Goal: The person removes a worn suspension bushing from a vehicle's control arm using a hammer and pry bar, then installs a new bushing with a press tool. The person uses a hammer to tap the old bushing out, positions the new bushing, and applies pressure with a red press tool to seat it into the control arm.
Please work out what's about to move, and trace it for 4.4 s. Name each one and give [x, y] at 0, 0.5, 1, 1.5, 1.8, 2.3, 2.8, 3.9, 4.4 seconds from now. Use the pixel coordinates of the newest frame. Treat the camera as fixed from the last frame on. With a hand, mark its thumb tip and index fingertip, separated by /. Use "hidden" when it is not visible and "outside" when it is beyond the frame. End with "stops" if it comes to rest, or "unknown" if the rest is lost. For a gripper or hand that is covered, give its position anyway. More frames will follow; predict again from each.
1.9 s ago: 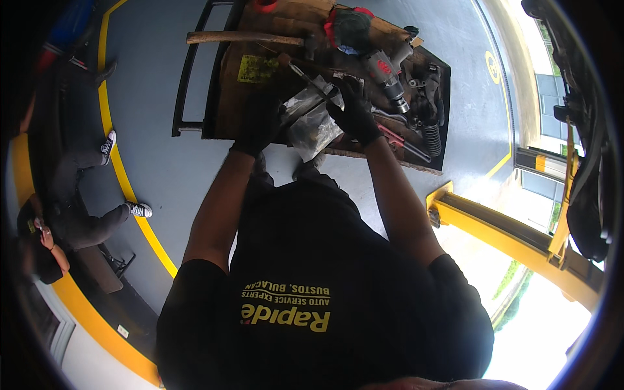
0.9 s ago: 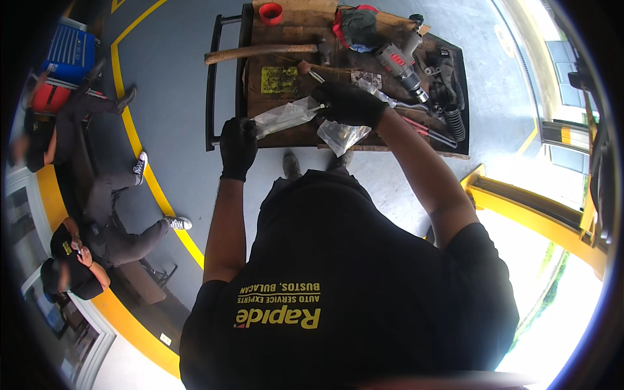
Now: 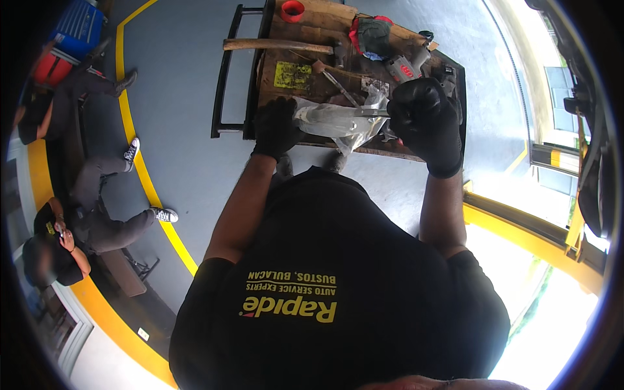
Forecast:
new silver inner tie rod: [351, 113] [422, 83] [432, 103] [338, 114] [294, 129] [289, 127] [308, 111] [323, 146] [326, 154]
old rusty inner tie rod: [338, 86] [338, 86] [338, 86] [338, 86] [342, 88] [342, 80] [353, 107] [366, 142] [371, 149]
narrow clear plastic sleeve: [330, 120] [300, 90] [289, 75] stops
left hand: [299, 125]/[292, 106] [278, 113]/[273, 100] [292, 113]/[279, 94] [329, 99]/[332, 98] [288, 113]/[290, 111] [291, 125]/[290, 112] [327, 136]/[323, 111] [322, 147]/[323, 119] [326, 154]/[328, 127]
right hand: [393, 108]/[398, 99] [470, 79]/[476, 73] [482, 105]/[485, 97] [362, 140]/[359, 135] [352, 102]/[354, 88] [348, 101]/[342, 91] [360, 132]/[349, 124] [359, 141]/[357, 121] [362, 148]/[358, 129]

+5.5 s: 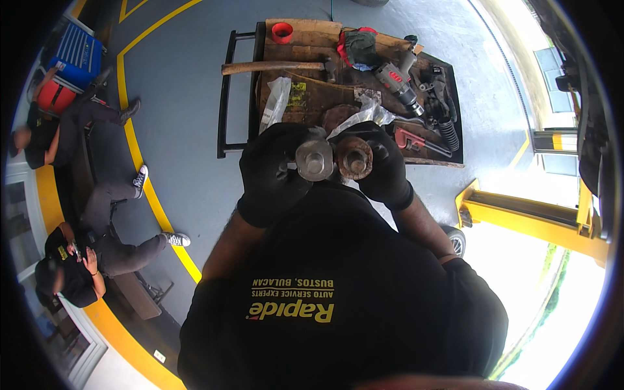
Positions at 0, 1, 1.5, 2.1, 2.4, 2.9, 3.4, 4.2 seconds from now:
new silver inner tie rod: [315, 160] [293, 130] [284, 133] [288, 123] [300, 108] [318, 101] [386, 122] [523, 199]
old rusty inner tie rod: [354, 159] [339, 117] [320, 118] [306, 101] stops
left hand: [322, 160]/[315, 135] [293, 119]/[287, 111] [274, 119]/[280, 112] [274, 110]/[277, 98] [291, 99]/[300, 86] [322, 100]/[334, 88] [399, 136]/[396, 130] [519, 174]/[519, 173]
right hand: [351, 157]/[350, 136] [350, 127]/[329, 125] [331, 131]/[324, 124] [347, 151]/[327, 158] [336, 151]/[330, 159] [350, 151]/[357, 143] [396, 172]/[394, 159] [519, 226]/[531, 221]

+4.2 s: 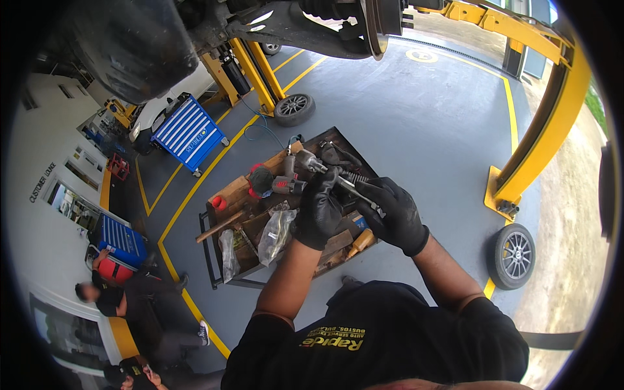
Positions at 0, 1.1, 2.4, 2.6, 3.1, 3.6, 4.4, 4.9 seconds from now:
new silver inner tie rod: [343, 182] hidden [202, 37] [203, 35] [199, 41] hidden hidden hidden
left hand: [327, 171]/[334, 167] [333, 317]/[340, 323] [196, 42]/[189, 39] [196, 38]/[189, 36] [208, 43]/[198, 42] [200, 30]/[201, 20] [211, 21]/[221, 22] [215, 23]/[216, 17]
right hand: [362, 206]/[361, 188] [218, 20]/[216, 13] [202, 40]/[191, 29] [204, 38]/[192, 26] [208, 39]/[194, 26] [217, 30]/[218, 19] outside outside

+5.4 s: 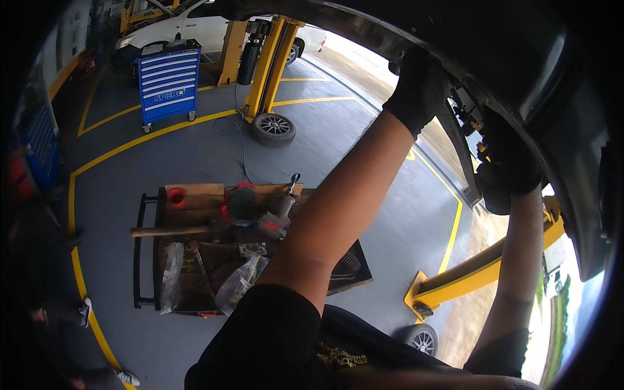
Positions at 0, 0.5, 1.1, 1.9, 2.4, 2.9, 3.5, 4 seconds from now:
left hand: [454, 59]/[457, 48] [421, 31]/[440, 30] [408, 16]/[418, 20] [400, 4]/[415, 10] [417, 10]/[427, 9] [411, 14]/[426, 13] [425, 37]/[425, 30] [413, 19]/[430, 22]
right hand: [501, 112]/[495, 105] [479, 107]/[483, 86] [487, 88]/[485, 80] [506, 112]/[510, 104] [501, 98]/[504, 93] [496, 108]/[502, 103] [496, 90]/[506, 76] [490, 97]/[495, 85]

